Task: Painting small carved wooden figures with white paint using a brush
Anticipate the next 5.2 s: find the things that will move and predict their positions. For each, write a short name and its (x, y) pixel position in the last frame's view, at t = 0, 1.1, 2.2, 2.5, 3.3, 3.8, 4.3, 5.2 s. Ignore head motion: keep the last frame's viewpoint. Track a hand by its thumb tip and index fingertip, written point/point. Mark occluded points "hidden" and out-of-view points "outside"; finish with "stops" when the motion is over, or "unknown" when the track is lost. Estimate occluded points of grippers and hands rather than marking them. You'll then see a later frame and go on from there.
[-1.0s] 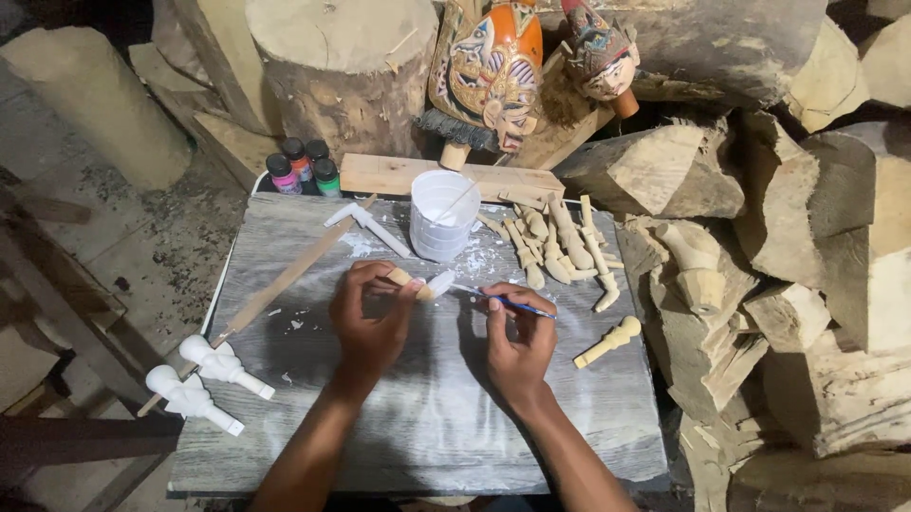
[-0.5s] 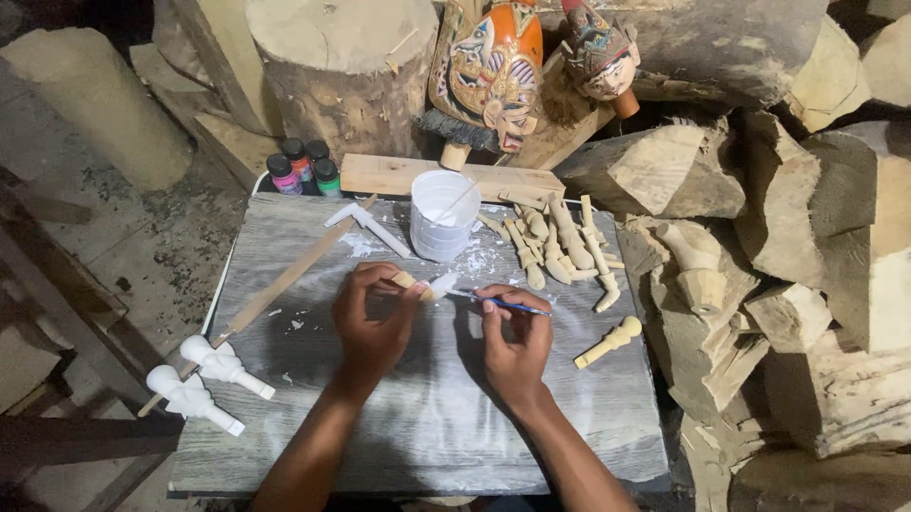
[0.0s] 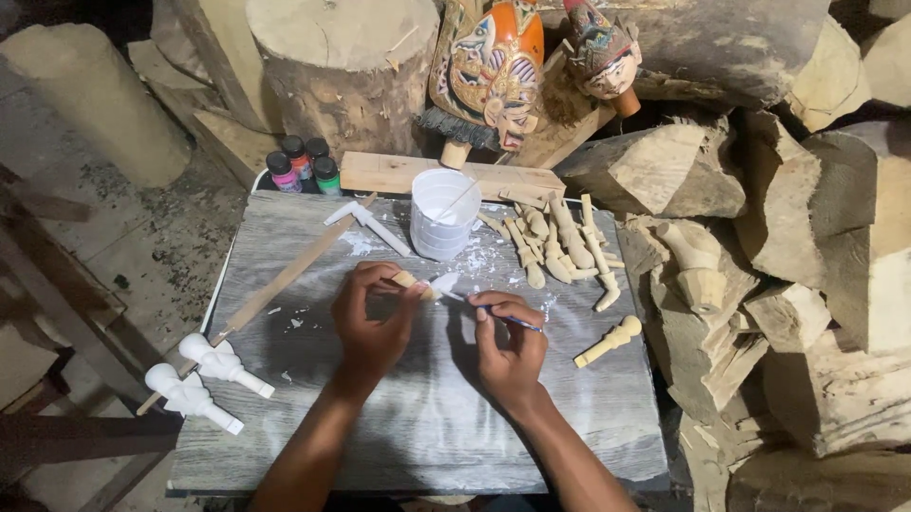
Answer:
left hand: (421, 283)/(397, 281) (420, 283)/(396, 277) (419, 283)/(398, 274) (422, 283)/(411, 270) (417, 284)/(415, 263) (412, 281)/(413, 259) stops

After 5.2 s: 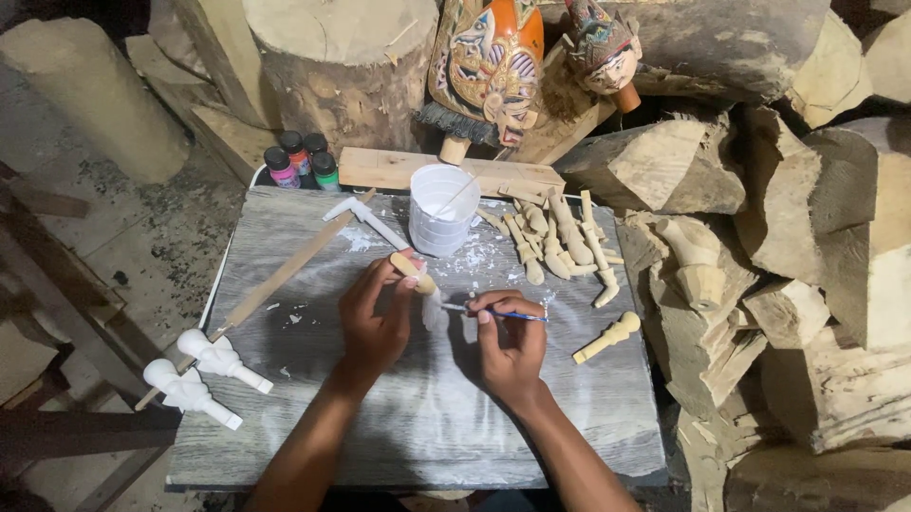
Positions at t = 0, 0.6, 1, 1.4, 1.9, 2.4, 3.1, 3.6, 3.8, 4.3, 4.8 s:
thin blue paintbrush: (492, 311) (494, 311) (492, 311) (492, 327) (491, 307) (495, 326) (495, 330) (487, 316) (490, 324) stops
right hand: (484, 310)/(499, 312) (485, 309)/(501, 309) (484, 310)/(498, 312) (478, 321)/(492, 319) (483, 307)/(496, 306) (482, 321)/(499, 320) (485, 325)/(497, 324) (477, 314)/(486, 316) (481, 320)/(489, 321) (479, 327)/(484, 326) (478, 327)/(484, 324)

